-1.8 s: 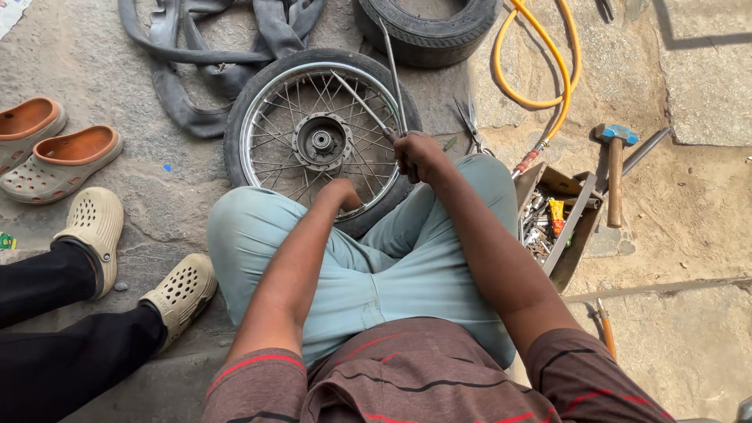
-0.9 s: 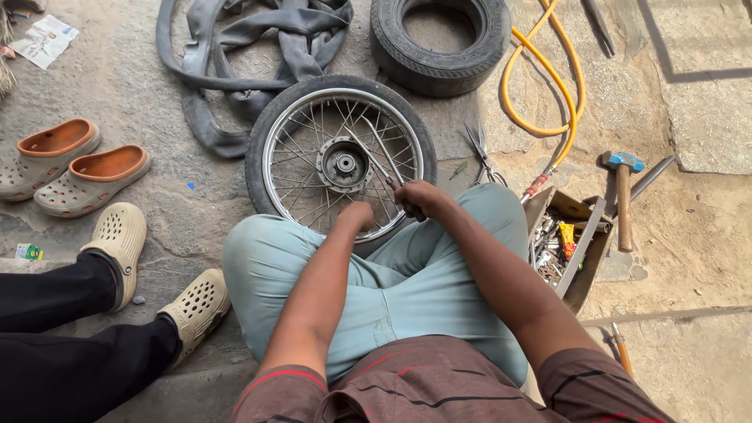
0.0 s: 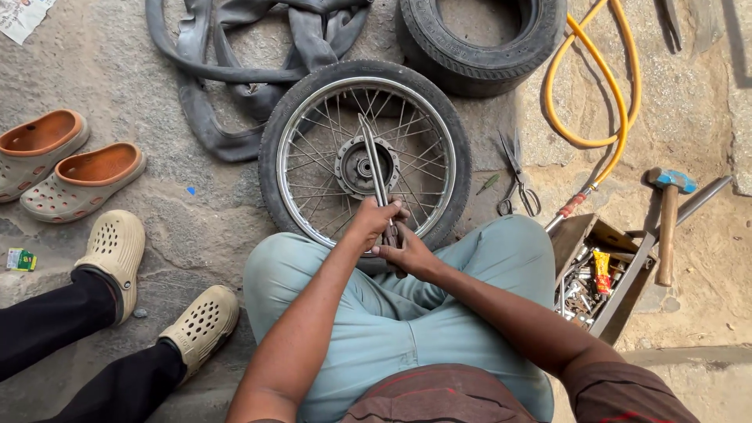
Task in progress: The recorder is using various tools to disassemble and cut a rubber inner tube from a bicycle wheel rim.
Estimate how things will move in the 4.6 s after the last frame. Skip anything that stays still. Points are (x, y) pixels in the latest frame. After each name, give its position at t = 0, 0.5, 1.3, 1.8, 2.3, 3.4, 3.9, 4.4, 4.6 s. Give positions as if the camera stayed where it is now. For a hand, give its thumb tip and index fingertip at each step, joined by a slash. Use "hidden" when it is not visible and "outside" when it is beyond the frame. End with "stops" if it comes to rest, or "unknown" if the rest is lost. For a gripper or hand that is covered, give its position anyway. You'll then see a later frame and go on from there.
steel tire lever with brown handle: (378, 182) (353, 185) (359, 195) (360, 200) (359, 212) (351, 210) (358, 211) (370, 216) (374, 224)
curved steel tire lever with brown handle: (381, 188) (399, 161) (400, 183) (396, 192) (397, 200) (428, 183) (414, 194) (413, 197) (418, 201)
left hand: (401, 205)/(403, 207) (360, 186)/(364, 185) (365, 195)/(356, 183) (370, 204)/(358, 189) (370, 217)/(359, 201) (358, 224)/(347, 206) (359, 239)/(351, 219) (379, 243)/(342, 222) (376, 240)/(356, 228)
right hand: (378, 249)/(386, 240) (400, 198)/(406, 195) (411, 209)/(412, 202) (408, 226)/(408, 217) (413, 234)/(414, 228) (421, 223)/(427, 224) (406, 237)/(424, 225) (410, 241)/(423, 226) (404, 241)/(419, 229)

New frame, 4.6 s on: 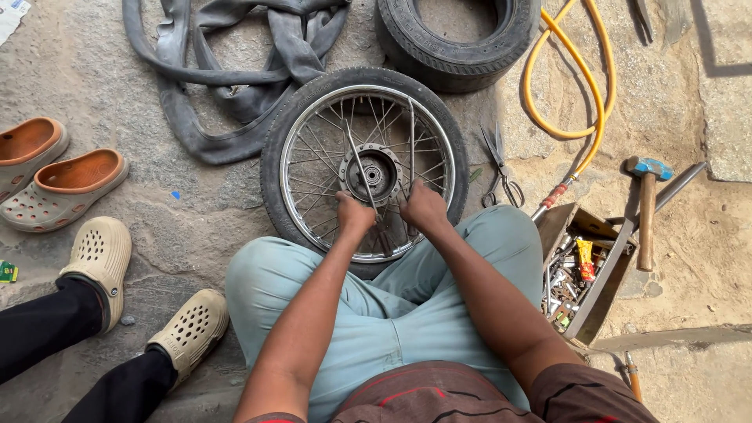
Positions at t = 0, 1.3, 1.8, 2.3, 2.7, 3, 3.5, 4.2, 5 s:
spoked wheel with black tire: (368, 173) (349, 155) (356, 163) (363, 168) (362, 186) stops
steel tire lever with brown handle: (368, 190) hidden hidden (300, 37) (343, 152) (347, 169) (360, 170) stops
curved steel tire lever with brown handle: (412, 167) (407, 152) (407, 152) (407, 152) (407, 152) (403, 168) (460, 124) (447, 42) (437, 57)
left hand: (370, 207)/(349, 195) (313, 103)/(292, 111) (313, 105)/(286, 112) (312, 105)/(291, 112) (325, 110)/(306, 117) (348, 151)/(331, 136) (363, 144)/(361, 147) (363, 141)/(361, 149) (365, 152)/(368, 155)

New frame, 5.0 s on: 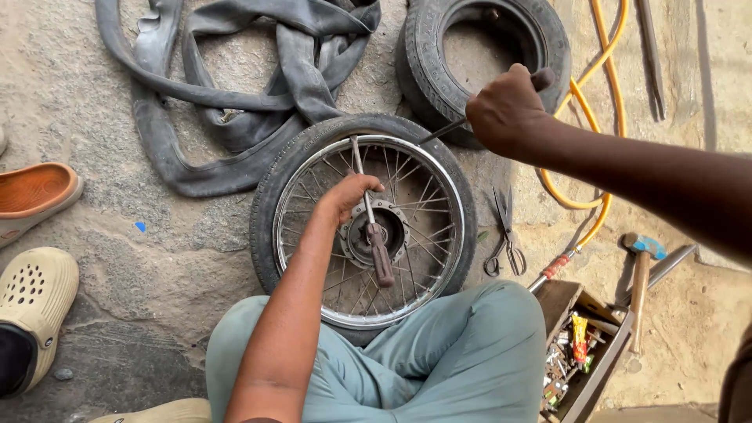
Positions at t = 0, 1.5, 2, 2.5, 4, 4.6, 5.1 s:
spoked wheel with black tire: (369, 230) (369, 230) (369, 230) (369, 230) (351, 211) (355, 222) (353, 222)
steel tire lever with brown handle: (369, 209) (365, 210) (363, 201) (362, 195) (325, 200) (336, 211) (323, 218)
curved steel tire lever with brown handle: (482, 112) (547, 173) (525, 132) (526, 134) (534, 236) (530, 225) (409, 268)
left hand: (381, 192)/(377, 189) (366, 189)/(350, 169) (369, 178)/(350, 156) (368, 177)/(347, 157) (323, 167)/(319, 164) (333, 171)/(327, 171) (323, 177)/(316, 166)
right hand: (498, 104)/(519, 118) (579, 174)/(566, 173) (547, 121)/(565, 128) (547, 134)/(564, 140) (561, 253)/(544, 244) (541, 227)/(530, 229) (372, 298)/(376, 295)

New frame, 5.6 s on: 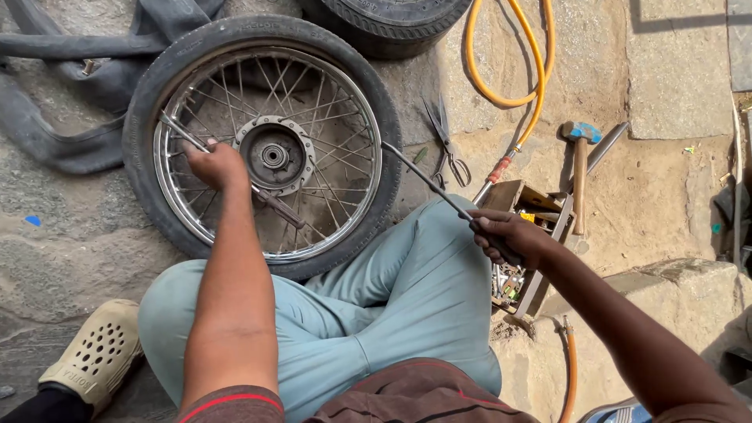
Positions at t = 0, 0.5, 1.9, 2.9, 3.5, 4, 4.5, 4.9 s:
spoked wheel with black tire: (268, 153) (268, 146) (247, 138) (249, 132) (243, 144) (239, 142) (253, 131) (243, 128)
steel tire lever with brown handle: (230, 170) (238, 174) (217, 179) (291, 179) stops
curved steel tire lever with brown handle: (452, 203) (419, 152) (298, 159) (384, 178) (396, 159) (437, 202) (281, 177) (410, 213)
left hand: (210, 143)/(182, 142) (212, 160)/(178, 165) (214, 166)/(177, 182) (158, 174)/(83, 149) (115, 164)/(65, 159) (112, 161)/(76, 157) (146, 177)/(95, 179) (158, 192)/(91, 166)
right hand: (484, 222)/(467, 218) (435, 155)/(416, 165) (268, 165)/(270, 173) (387, 175)/(370, 175) (393, 189)/(394, 193) (447, 200)/(427, 211) (260, 179)/(255, 187) (415, 213)/(402, 224)

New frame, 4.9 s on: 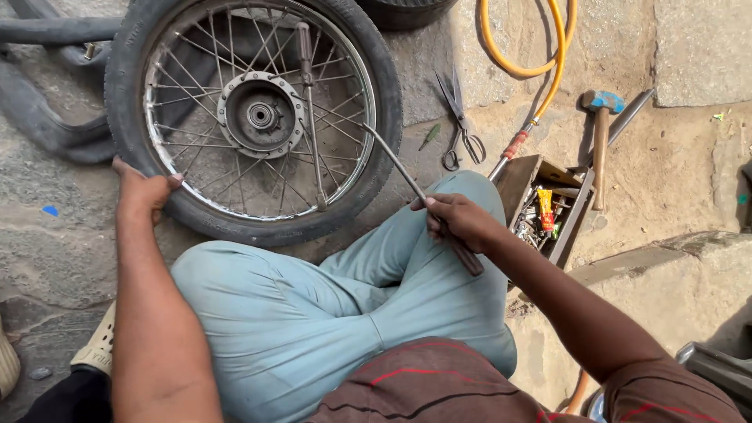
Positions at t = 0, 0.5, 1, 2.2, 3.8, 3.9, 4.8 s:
spoked wheel with black tire: (257, 115) (258, 122) (253, 120) (262, 94) (235, 172) (248, 183) (293, 259)
steel tire lever with brown handle: (311, 118) (311, 118) (311, 118) (435, 124) (443, 110) stops
curved steel tire lever with brown handle: (423, 197) (462, 172) (334, 198) (417, 143) (415, 141) (442, 123) (581, 143)
left hand: (180, 180)/(118, 156) (175, 182)/(111, 146) (171, 176)/(108, 142) (173, 110)/(117, 70) (65, 100)/(77, 146) (168, 127)/(128, 141) (326, 253)/(281, 243)
right hand: (428, 198)/(415, 208) (462, 161)/(447, 173) (332, 183)/(326, 189) (399, 149)/(406, 156) (411, 130)/(408, 135) (431, 125)/(431, 124) (667, 131)/(653, 112)

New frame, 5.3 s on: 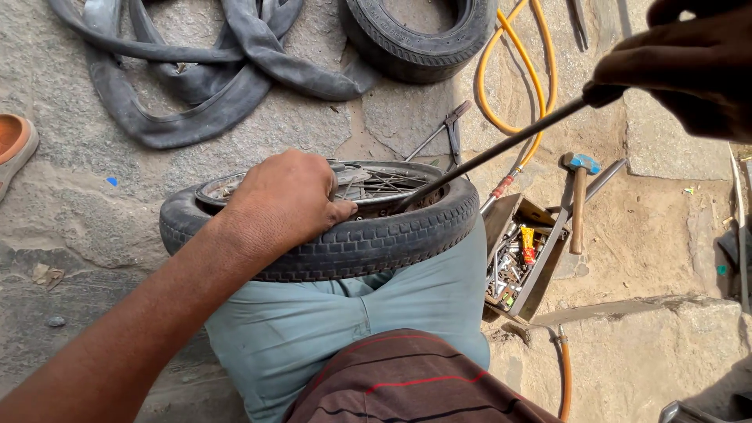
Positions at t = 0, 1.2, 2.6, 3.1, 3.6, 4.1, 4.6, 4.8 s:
spoked wheel with black tire: (329, 221) (363, 147) (373, 143) (372, 123) (359, 132) (349, 129) (332, 129) (315, 121)
curved steel tire lever with brown handle: (564, 113) (609, 139) (433, 241) (430, 203) (414, 200) (394, 207) (372, 211) (354, 204)
left hand: (354, 215)/(319, 207) (388, 99)/(367, 81) (394, 17)/outside unknown
right hand: (601, 82)/(580, 70) (688, 171)/(648, 140) (424, 271)/(424, 209) (416, 262)/(420, 200) (396, 247)/(401, 189) (392, 248)/(390, 207) (464, 69)/outside (396, 20)/outside

